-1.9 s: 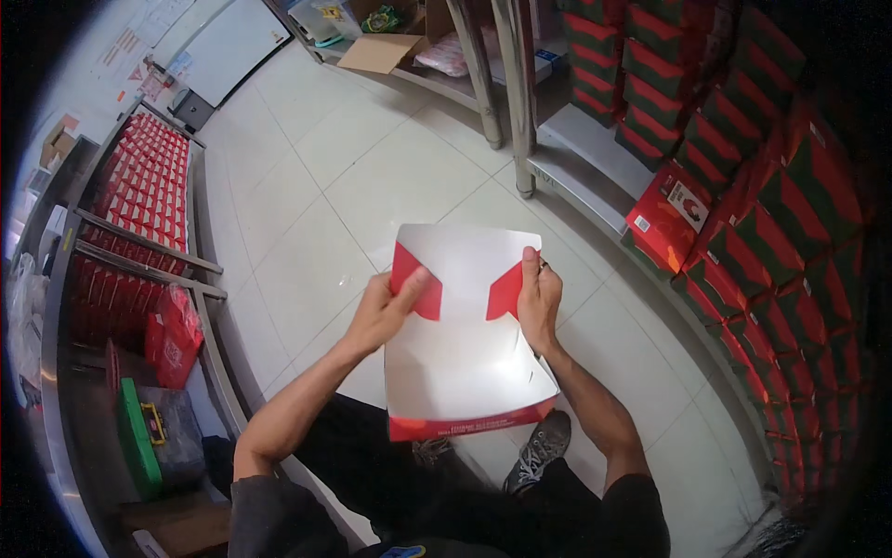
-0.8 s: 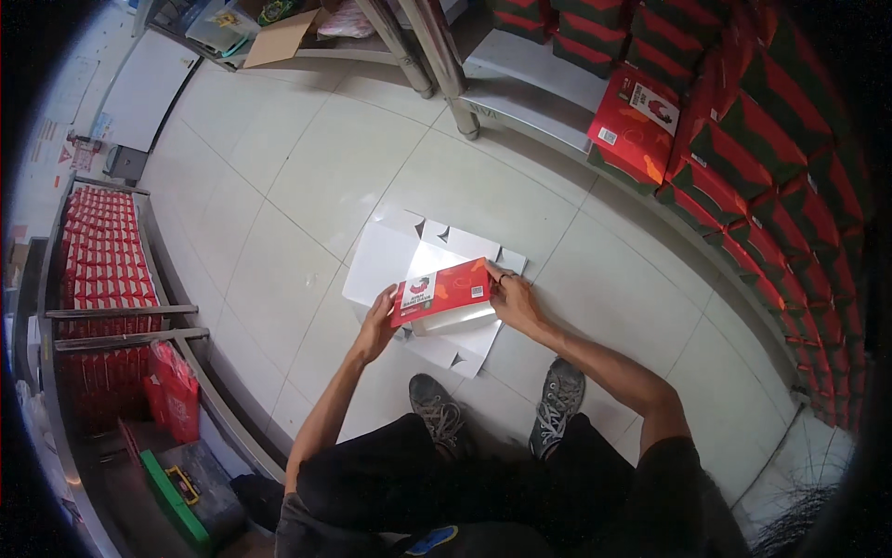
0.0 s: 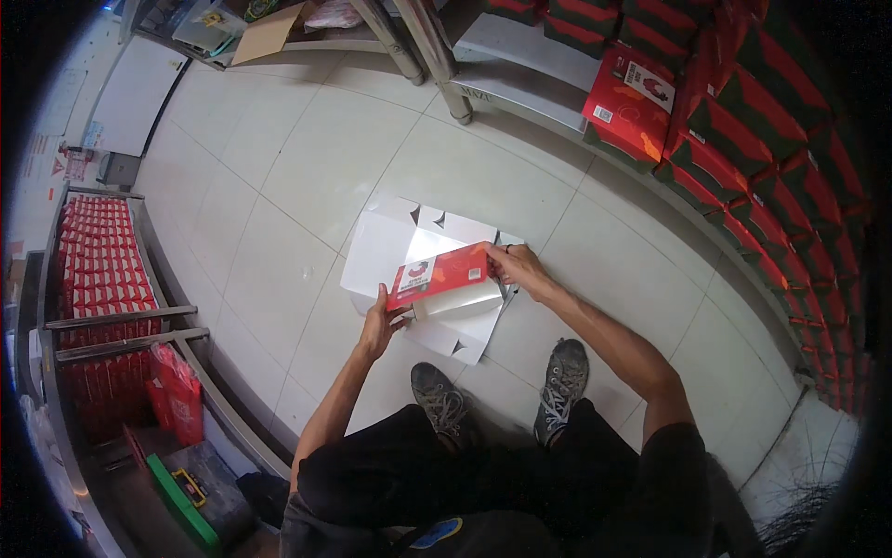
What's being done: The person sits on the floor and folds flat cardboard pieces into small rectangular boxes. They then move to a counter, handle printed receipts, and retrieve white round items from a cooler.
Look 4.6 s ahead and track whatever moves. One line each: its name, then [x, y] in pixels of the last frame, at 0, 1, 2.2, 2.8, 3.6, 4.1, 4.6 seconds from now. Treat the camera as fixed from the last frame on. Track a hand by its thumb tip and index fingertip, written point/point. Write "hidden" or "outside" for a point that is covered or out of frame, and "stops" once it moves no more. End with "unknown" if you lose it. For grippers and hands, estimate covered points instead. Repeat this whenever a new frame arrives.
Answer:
red and green cardboard box: [443, 282] [433, 256] [549, 72] [558, 65] stops
red and green cardboard box: [411, 251] [411, 251] [411, 251] [411, 251] [403, 293] [353, 283] [306, 303]
left hand: [383, 286]/[406, 293] [379, 274]/[380, 267] [367, 270]/[364, 254] [393, 302]/[377, 283] [341, 250]/[391, 262] [338, 277]/[361, 264] [321, 294]/[353, 270]
right hand: [485, 247]/[488, 263] [483, 235]/[486, 211] [536, 108]/[538, 113] [498, 185]/[511, 170] [446, 296]/[439, 294] [435, 365]/[419, 334] [392, 338]/[381, 312]

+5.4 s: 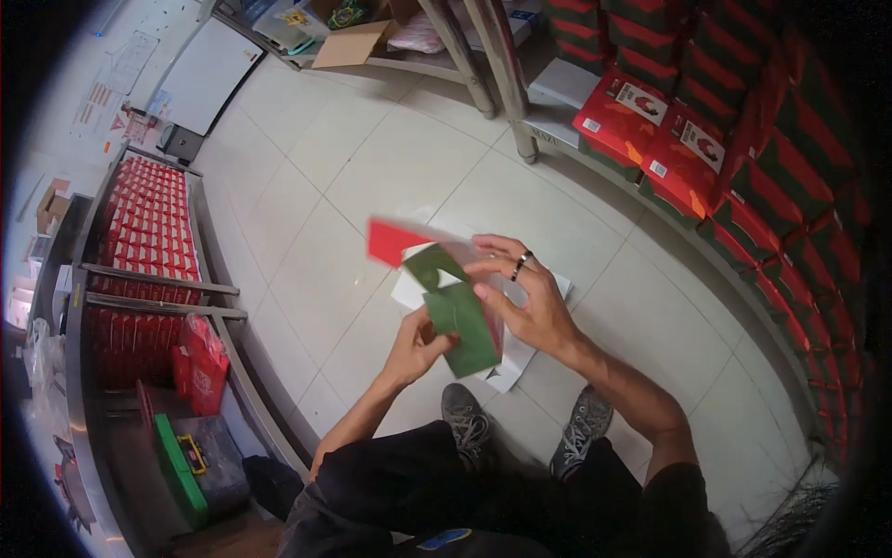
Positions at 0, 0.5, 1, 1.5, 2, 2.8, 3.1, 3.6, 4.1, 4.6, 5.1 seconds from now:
red and green cardboard box: [449, 300] [473, 316] [462, 315] [473, 297] [472, 292] [503, 296] [488, 270] [451, 300] [453, 278] [421, 284] [416, 284]
left hand: [453, 340]/[460, 311] [458, 337]/[458, 298] [461, 342]/[447, 317] [472, 335]/[466, 306] [456, 336]/[463, 297] [456, 360]/[494, 354] [418, 296]/[436, 283] [408, 262]/[420, 260] [401, 243]/[415, 243] [424, 268]/[437, 267] [418, 265]/[428, 296]
right hand: [480, 294]/[474, 277] [483, 310]/[478, 296] [475, 308]/[475, 297] [497, 281]/[501, 271] [509, 282]/[506, 272] [560, 241]/[540, 243] [508, 272]/[515, 243] [489, 347]/[486, 293] [476, 350]/[473, 300] [472, 323]/[461, 284] [454, 321]/[454, 292]

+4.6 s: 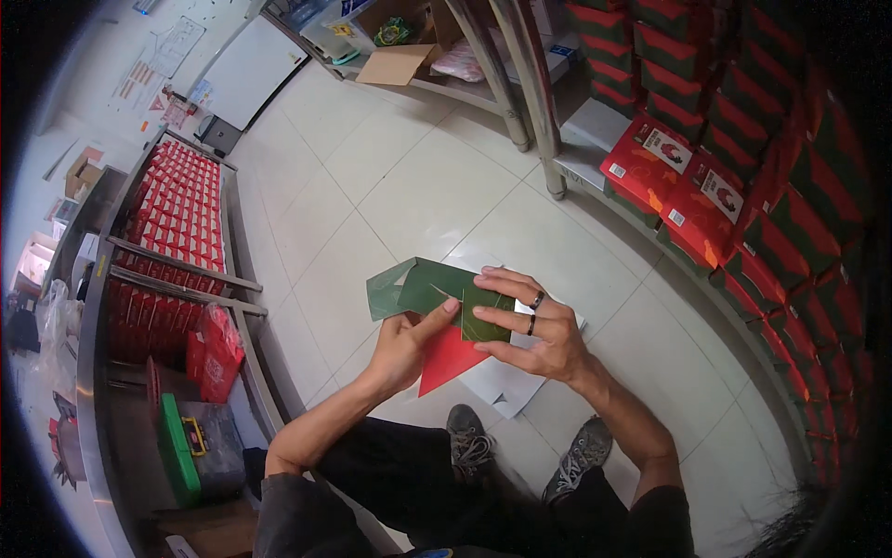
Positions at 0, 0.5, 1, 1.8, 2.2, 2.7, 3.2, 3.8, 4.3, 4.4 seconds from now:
red and green cardboard box: [443, 310] [439, 309] [468, 310] [451, 319] [468, 332] [511, 309] [496, 294] [482, 300] [477, 317] [484, 322]
left hand: [448, 295]/[459, 295] [442, 292]/[448, 320] [486, 350]/[487, 324] [458, 374]/[463, 358] [447, 362]/[456, 336] [495, 353]/[491, 285] [477, 333]/[486, 301] [470, 326]/[456, 263] [418, 266]/[430, 279] [417, 266]/[431, 277]
right hand: [486, 350]/[479, 314] [469, 347]/[472, 320] [503, 326]/[505, 298] [507, 339]/[508, 331] [499, 332]/[501, 321] [544, 273]/[542, 267] [532, 291]/[536, 275] [490, 327]/[493, 310] [579, 258]/[572, 243] [581, 246]/[561, 242]

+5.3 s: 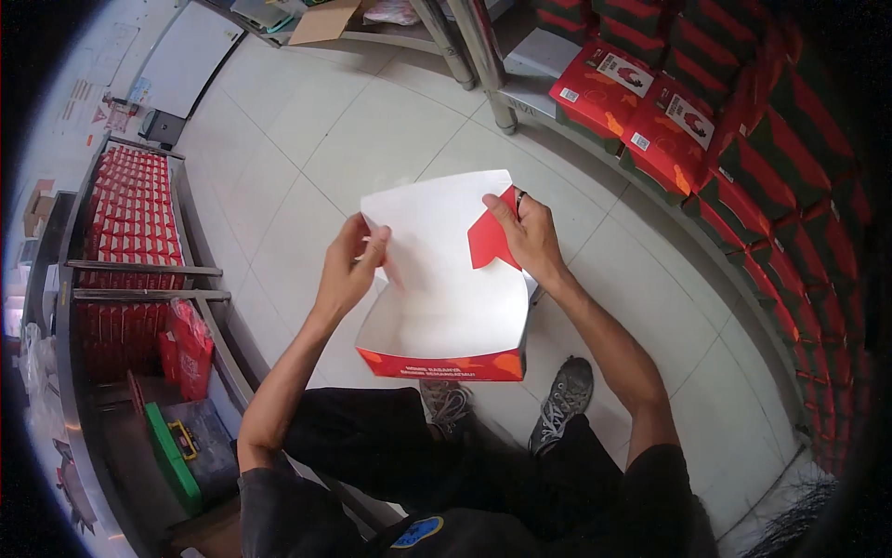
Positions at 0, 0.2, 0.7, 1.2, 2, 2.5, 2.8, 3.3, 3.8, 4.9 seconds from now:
red and green cardboard box: [446, 279] [455, 277] [469, 285] [466, 290] [470, 300] [473, 307] [473, 304] [466, 299] [446, 315] [503, 118]
left hand: [386, 231]/[381, 219] [385, 255]/[386, 241] [414, 291]/[422, 268] [415, 305]/[423, 292] [403, 300]/[427, 304] [425, 310]/[430, 309] [428, 313]/[430, 313] [413, 301]/[418, 292] [381, 296]/[413, 293] unknown
right hand: [483, 202]/[497, 214] [496, 221]/[507, 226] [530, 282]/[521, 263] [521, 272]/[517, 286] [515, 272]/[520, 299] [511, 290]/[518, 297] [510, 294]/[516, 280] [519, 290]/[528, 258] [500, 341]/[458, 323] [495, 171]/[480, 142]

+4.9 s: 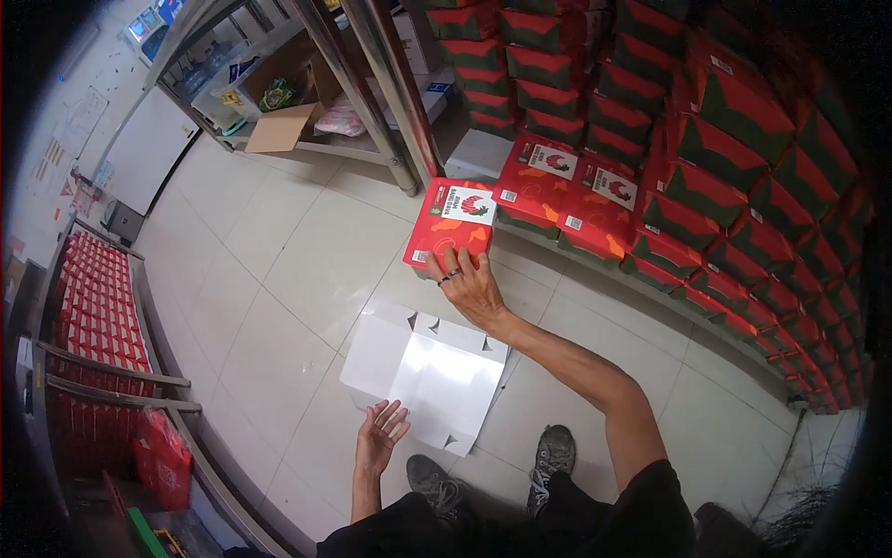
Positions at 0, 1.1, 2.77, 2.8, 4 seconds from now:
red and green cardboard box: [452, 226] [457, 230] [471, 174] [471, 174] [486, 162]
right hand: [450, 275]/[434, 251] [523, 226]/[534, 195] [531, 222]/[533, 205] [531, 222]/[532, 204] [508, 316]/[508, 300]

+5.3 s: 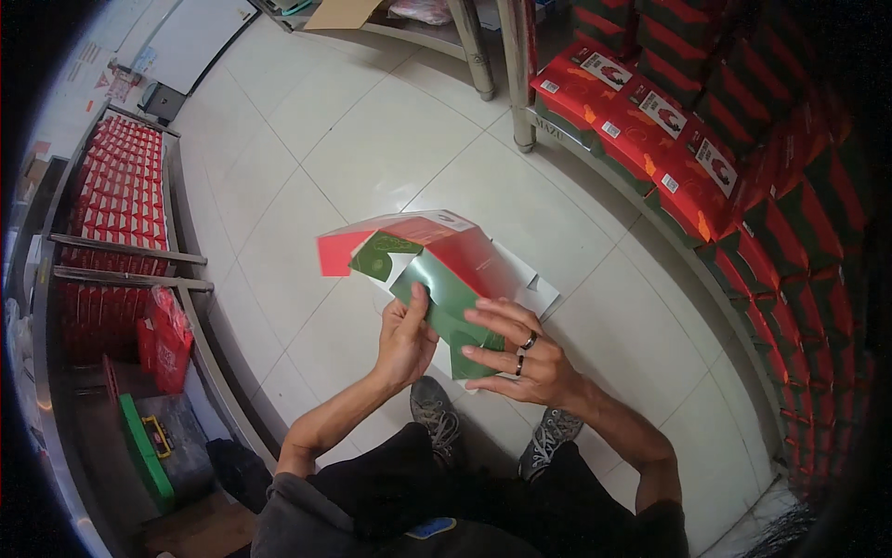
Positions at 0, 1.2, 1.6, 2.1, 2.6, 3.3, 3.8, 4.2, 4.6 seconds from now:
red and green cardboard box: [435, 279] [479, 324] [491, 309] [490, 297] [512, 306] [513, 314] [491, 318] [469, 305] [458, 305]
left hand: [412, 286]/[440, 286] [467, 360]/[479, 327] [486, 347]/[486, 306] [485, 345]/[493, 311] [480, 374]/[518, 361] [467, 393]/[504, 379] [445, 272]/[467, 290] [443, 273]/[459, 272] [450, 292]/[462, 296]
right hand: [478, 389]/[472, 352] [500, 326]/[496, 314] [519, 300]/[523, 289] [514, 310]/[514, 299] [569, 273]/[550, 275] [571, 278]/[552, 267] [511, 326]/[505, 285] [508, 354]/[510, 312] [500, 345]/[488, 319]

